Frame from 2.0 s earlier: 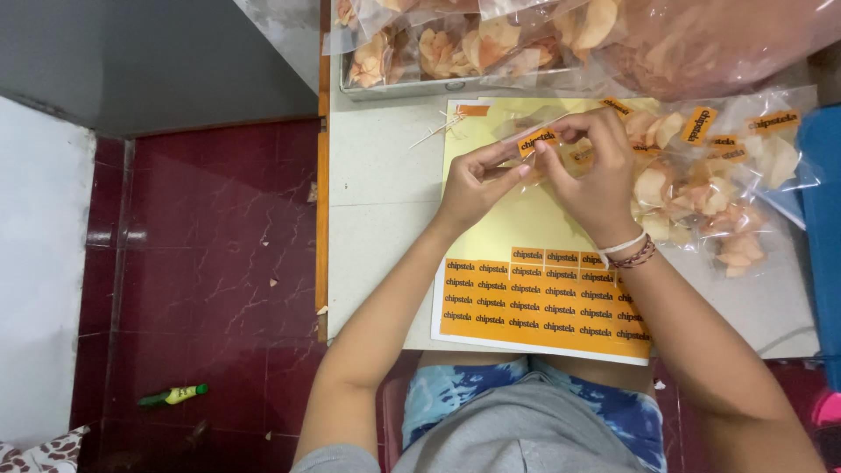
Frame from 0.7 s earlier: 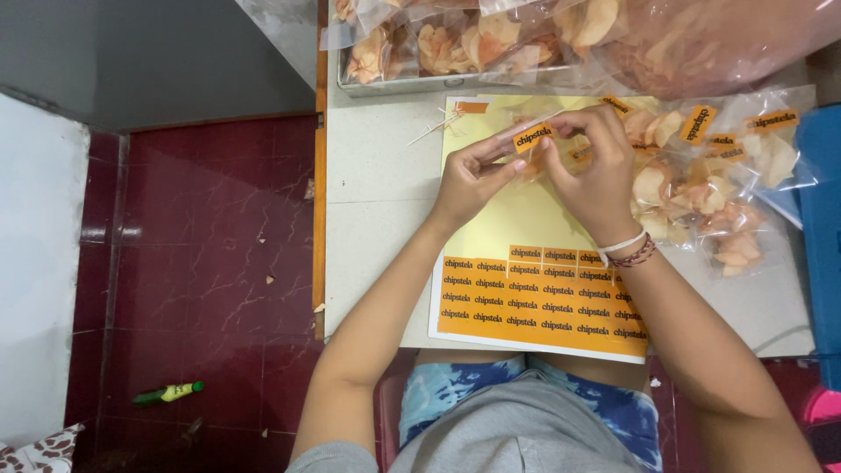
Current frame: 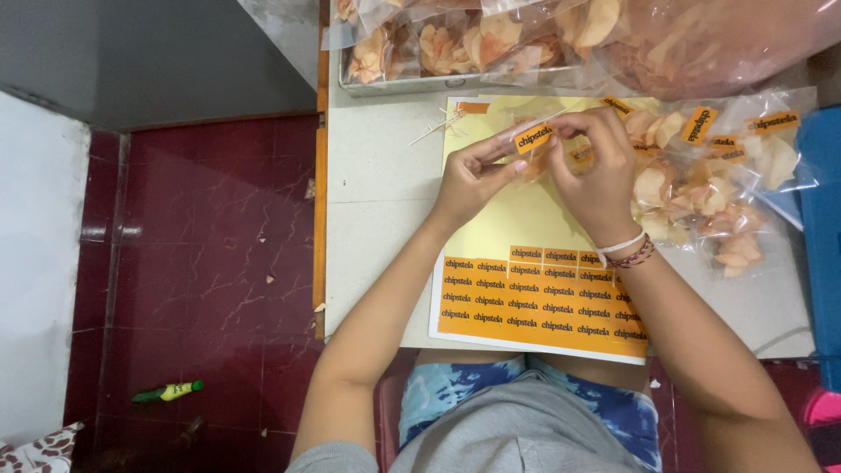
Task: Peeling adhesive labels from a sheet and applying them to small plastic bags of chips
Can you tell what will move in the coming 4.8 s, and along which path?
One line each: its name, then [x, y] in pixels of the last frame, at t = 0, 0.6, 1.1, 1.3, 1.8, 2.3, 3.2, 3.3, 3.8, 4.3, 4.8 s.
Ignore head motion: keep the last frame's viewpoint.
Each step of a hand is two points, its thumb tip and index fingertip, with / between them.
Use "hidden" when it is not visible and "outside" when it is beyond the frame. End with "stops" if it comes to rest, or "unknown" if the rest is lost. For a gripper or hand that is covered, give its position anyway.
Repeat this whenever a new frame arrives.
left hand: [527, 166]/[523, 128] [529, 166]/[522, 128] [536, 166]/[531, 125] [535, 168]/[530, 132] [538, 172]/[537, 138] stops
right hand: [557, 133]/[555, 121] [547, 137]/[555, 125] [552, 139]/[555, 127] [546, 138]/[555, 128] [543, 138]/[558, 133] [550, 136]/[563, 136] [543, 138]/[560, 133] [548, 135]/[562, 133] stops

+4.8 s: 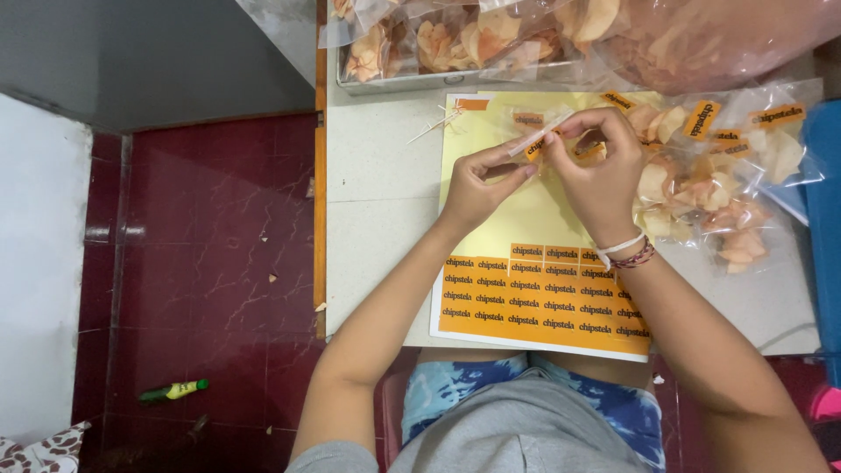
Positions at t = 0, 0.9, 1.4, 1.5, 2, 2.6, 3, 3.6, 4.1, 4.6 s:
right hand: [549, 131]/[567, 129] [544, 135]/[562, 123] [552, 133]/[561, 124] [553, 133]/[562, 124] [551, 130]/[558, 121] [548, 135]/[558, 121] [554, 132]/[560, 120] [553, 129]/[574, 110] [546, 129]/[577, 113] [557, 123]/[591, 111]

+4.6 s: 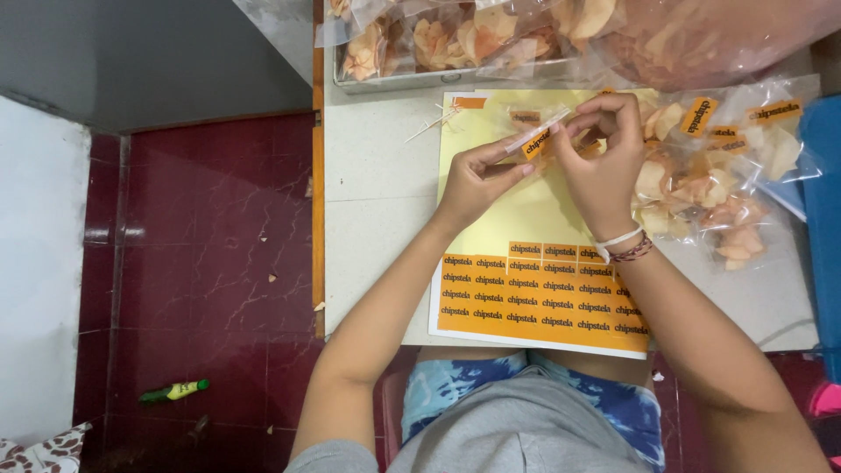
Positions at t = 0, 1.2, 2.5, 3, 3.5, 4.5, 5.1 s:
left hand: [534, 170]/[532, 135] [533, 170]/[529, 135] [528, 158]/[522, 122] [519, 147]/[522, 114] [509, 153]/[522, 121] [514, 163]/[523, 140] [515, 154]/[525, 141]
right hand: [553, 120]/[587, 108] [557, 116]/[585, 108] [550, 121]/[581, 99] [550, 132]/[576, 102] [583, 132]/[616, 95] [517, 146]/[549, 111] [512, 153]/[545, 119]

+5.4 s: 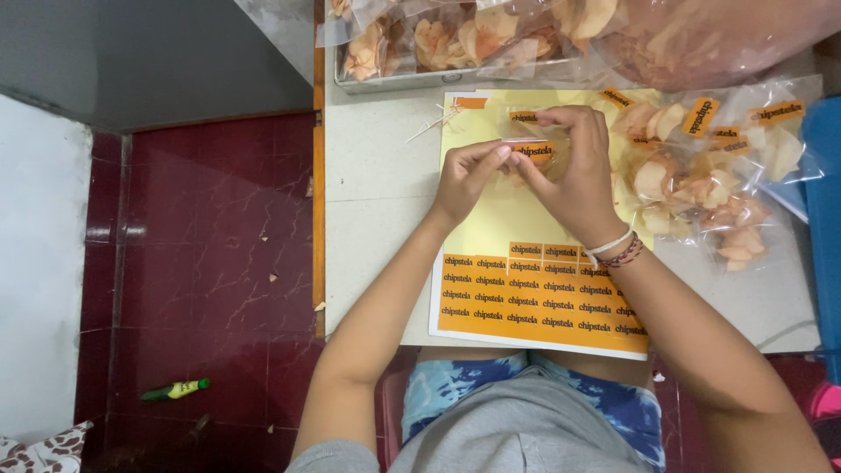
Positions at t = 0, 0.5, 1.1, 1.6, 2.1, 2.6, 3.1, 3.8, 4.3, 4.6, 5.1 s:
small clear chip bag with orange label: [530, 160] [521, 154] [513, 156] [511, 155] [516, 148] [515, 149] [517, 150] [526, 158] [532, 159] [529, 157] [524, 154]
left hand: [508, 149]/[519, 141] [497, 137]/[510, 125] [504, 138]/[509, 131] [491, 136]/[500, 134] [516, 142]/[514, 123] [508, 138]/[512, 120] [503, 138]/[514, 121] [524, 163]/[521, 140] [531, 168]/[529, 142] [531, 163]/[528, 138] [526, 149]/[524, 130]
right hand: [513, 153]/[542, 121] [526, 144]/[545, 122] [517, 148]/[537, 129] [522, 146]/[532, 128] [533, 140]/[539, 117] [539, 141]/[537, 117] [542, 141]/[540, 118] [521, 145]/[538, 132] [522, 145]/[542, 135] [521, 142]/[537, 134] [538, 128]/[527, 126]

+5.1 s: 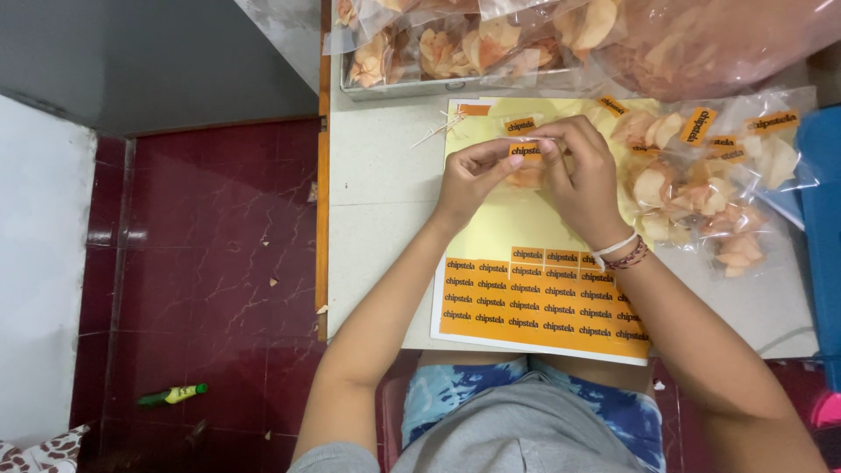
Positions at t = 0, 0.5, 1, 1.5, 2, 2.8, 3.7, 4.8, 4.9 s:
small clear chip bag with orange label: [527, 162] [522, 162] [522, 159] [533, 186] [537, 170] [547, 153] [541, 143] stops
left hand: [529, 157]/[527, 138] [523, 152]/[521, 133] [521, 152]/[519, 134] [530, 185]/[536, 162] [532, 171]/[539, 148] [548, 153]/[547, 126] [536, 142]/[533, 118] [538, 141]/[536, 127] [536, 139]/[534, 129]
right hand: [541, 136]/[530, 134] [543, 144]/[525, 131] [542, 154]/[531, 133] [555, 183]/[542, 164] [565, 170]/[546, 150] [571, 146]/[559, 124] [549, 133]/[562, 113] stops

